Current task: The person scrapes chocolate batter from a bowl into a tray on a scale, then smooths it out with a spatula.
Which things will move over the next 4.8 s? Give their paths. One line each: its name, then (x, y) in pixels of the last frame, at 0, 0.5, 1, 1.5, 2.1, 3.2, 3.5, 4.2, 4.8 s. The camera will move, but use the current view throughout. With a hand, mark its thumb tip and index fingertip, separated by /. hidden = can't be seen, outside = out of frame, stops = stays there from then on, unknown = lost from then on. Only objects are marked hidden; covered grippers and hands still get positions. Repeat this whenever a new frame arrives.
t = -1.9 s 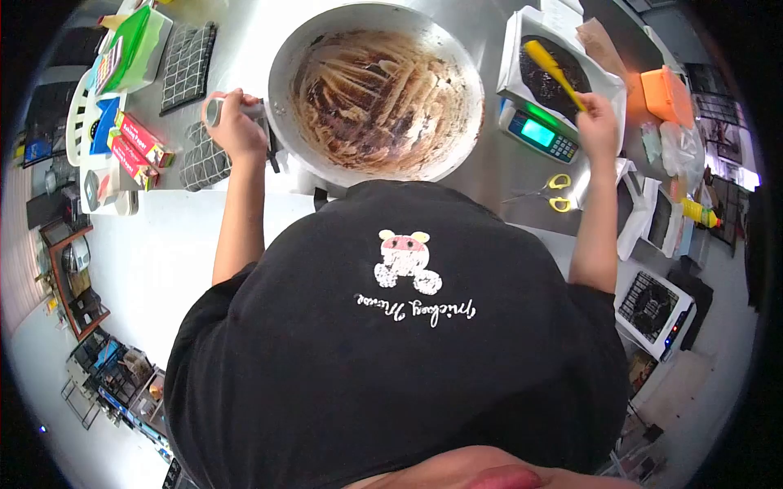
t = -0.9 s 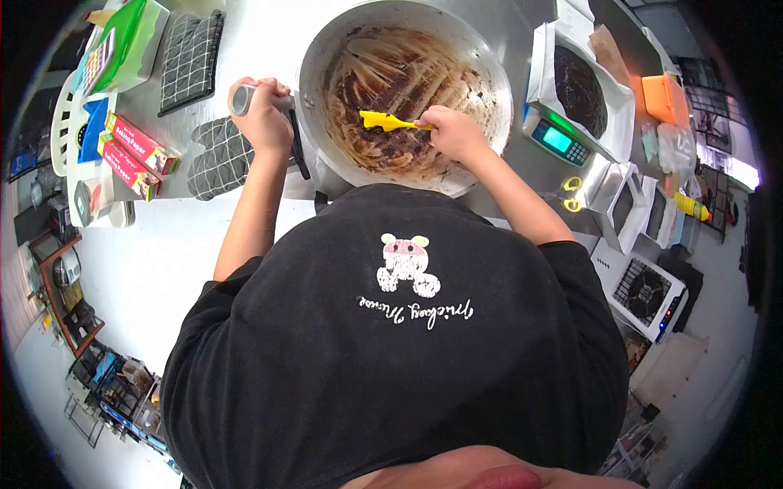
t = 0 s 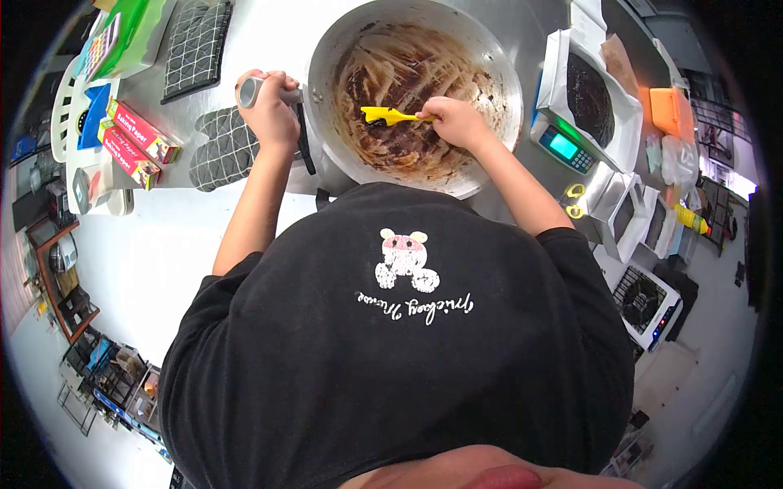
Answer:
yellow silicone spatula: (400, 116) (411, 139) (624, 104) (616, 115) (469, 85) (421, 133) (453, 85) (396, 41) (381, 80)
left hand: (280, 75)/(263, 73) (280, 76)/(261, 74) (274, 79)/(259, 78) (271, 86)/(259, 90) (276, 85)/(265, 89) (277, 86)/(260, 82) stops
right hand: (437, 119)/(424, 115) (449, 141)/(433, 137) (633, 135)/(630, 120) (630, 145)/(626, 133) (501, 108)/(489, 95) (460, 141)/(448, 135) (481, 104)/(470, 97) (438, 39)/(426, 36) (419, 72)/(407, 70)

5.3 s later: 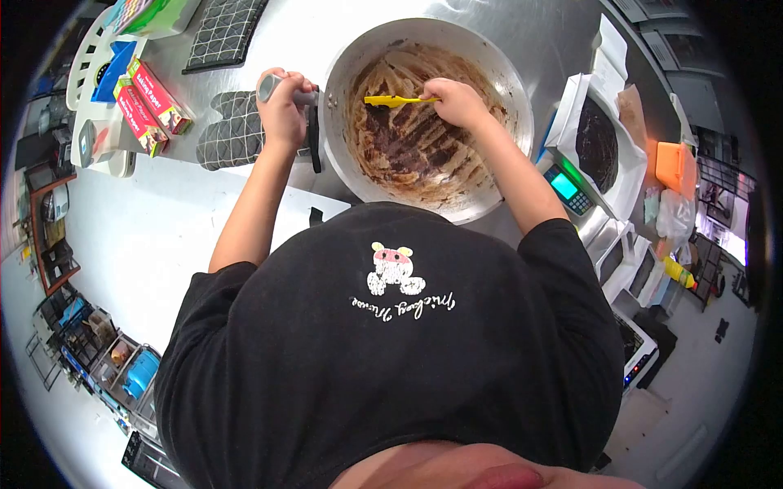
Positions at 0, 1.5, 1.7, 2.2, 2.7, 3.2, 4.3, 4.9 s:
yellow silicone spatula: (401, 100) (480, 151) (474, 161) (477, 159) (470, 166) (470, 162) (456, 169) (603, 138)
right hand: (437, 101)/(428, 97) (510, 164)/(502, 157) (503, 176)/(495, 170) (507, 176)/(497, 169) (501, 180)/(491, 175) (502, 178)/(492, 173) (488, 182)/(479, 176) (607, 174)/(608, 158)

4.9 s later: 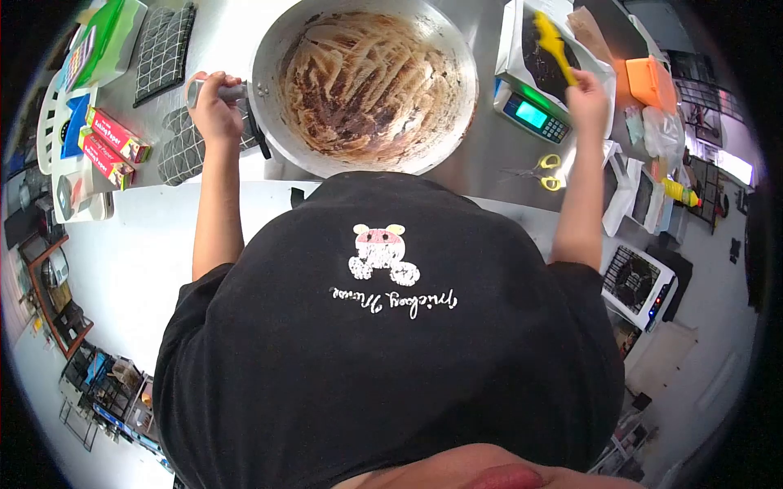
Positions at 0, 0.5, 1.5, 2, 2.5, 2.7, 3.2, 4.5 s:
large metal pan with grey handle: (365, 84) (367, 86) (350, 65) (348, 60) (348, 61) (349, 61) (350, 62) (353, 73)
yellow silicone spatula: (558, 53) (578, 62) outside (376, 10) (361, 10) (311, 16) (333, 3) (434, 97)
left hand: (221, 75)/(209, 78) (219, 85)/(206, 87) outside outside (240, 3)/outside (239, 3)/outside (237, 9)/(227, 6) (231, 24)/(221, 20)
right hand: (572, 88)/(569, 72) (600, 92)/(595, 83) outside outside outside outside outside (471, 104)/(465, 101)

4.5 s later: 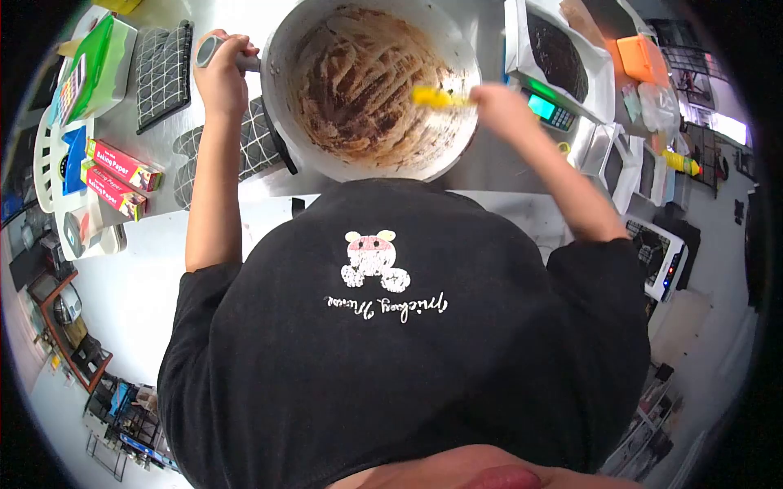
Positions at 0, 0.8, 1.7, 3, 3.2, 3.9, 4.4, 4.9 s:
large metal pan with grey handle: (371, 83) (372, 92) (375, 90) (375, 93) (376, 95) (366, 93) (339, 48) (357, 45)
yellow silicone spatula: (445, 99) (454, 111) (396, 142) (339, 132) (403, 105) (495, 147) (569, 70) (590, 64)
left hand: (241, 41)/(229, 38) (246, 54)/(233, 55) (246, 63)/(236, 67) (248, 78)/(234, 82) (240, 87)/(235, 89) (232, 96)/(228, 106) (228, 108)/(228, 113) (336, 121)/(345, 123)
right hand: (482, 103)/(476, 101) (479, 125)/(473, 123) (426, 164)/(419, 160) (377, 149)/(371, 144) (441, 132)/(431, 127) (521, 160)/(515, 154) (590, 87)/(584, 80) (606, 90)/(601, 82)

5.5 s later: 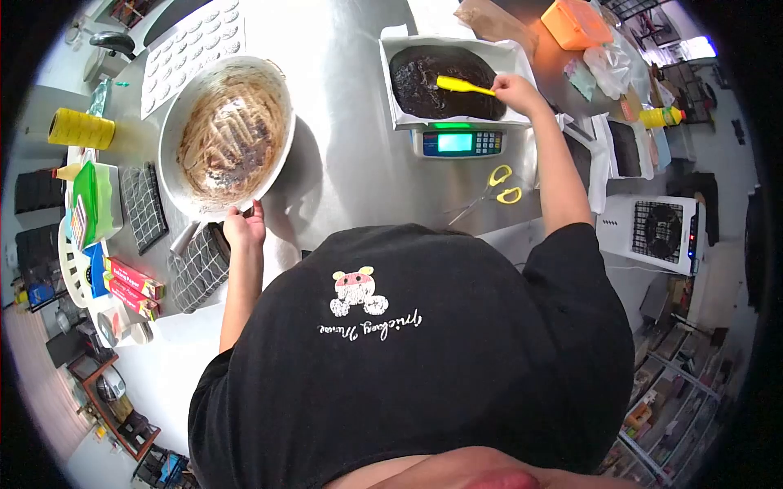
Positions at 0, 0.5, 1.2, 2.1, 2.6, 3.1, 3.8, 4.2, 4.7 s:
large metal pan with grey handle: (228, 137) (215, 154) stops
yellow silicone spatula: (467, 87) (542, 59) (521, 56) (408, 147) (353, 214) (374, 221) (319, 239) (376, 225) (417, 213)
large parchment-lined tray of chocolate batter: (455, 82) (455, 82) (453, 102) (347, 214) stops
left hand: (231, 207)/(236, 197) (352, 119)/(348, 118) (393, 74)/(388, 88) (266, 225)/(271, 220) outside outside (296, 263)/(271, 255) (296, 275)/(278, 255) (297, 278)/(280, 257)
right hand: (496, 95)/(494, 96) (540, 77)/(542, 79) (519, 75)/(523, 75) (417, 181)/(426, 174) (391, 220)/(376, 213) (407, 211)/(393, 211) (350, 228)/(336, 226) (404, 213)/(395, 215) (448, 203)/(437, 202)

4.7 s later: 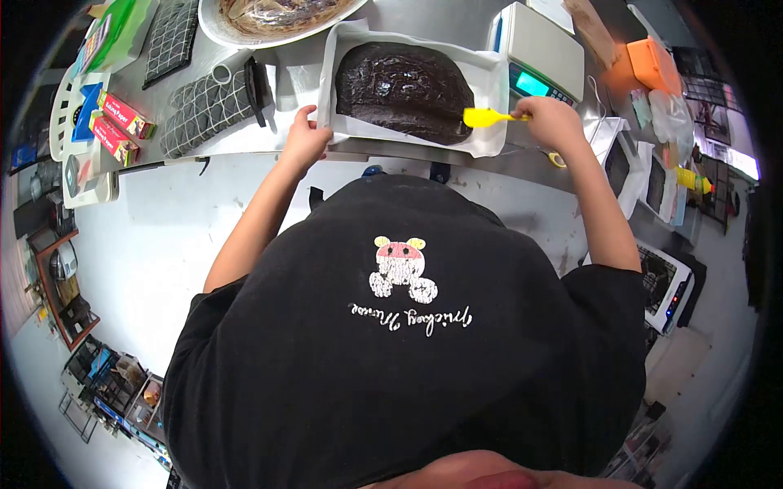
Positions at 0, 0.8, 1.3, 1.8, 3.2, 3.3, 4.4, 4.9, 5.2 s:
yellow silicone spatula: (495, 117) (498, 133) (480, 132) (424, 79) (492, 94) (475, 86) (461, 79) (484, 93) (474, 87)
left hand: (331, 136)/(316, 112) (356, 141)/(354, 142) (355, 142)/(354, 141) (356, 143)/(355, 140) (355, 141)/(350, 144) (356, 143)/(351, 142) (336, 88)/(342, 63) stops
right hand: (531, 120)/(518, 116) (533, 137)/(521, 132) (516, 130)/(502, 128) (456, 94)/(444, 86) (518, 116)/(511, 106) (506, 114)/(496, 100) (478, 109)/(472, 96) (489, 118)/(491, 108) (482, 121)/(483, 108)

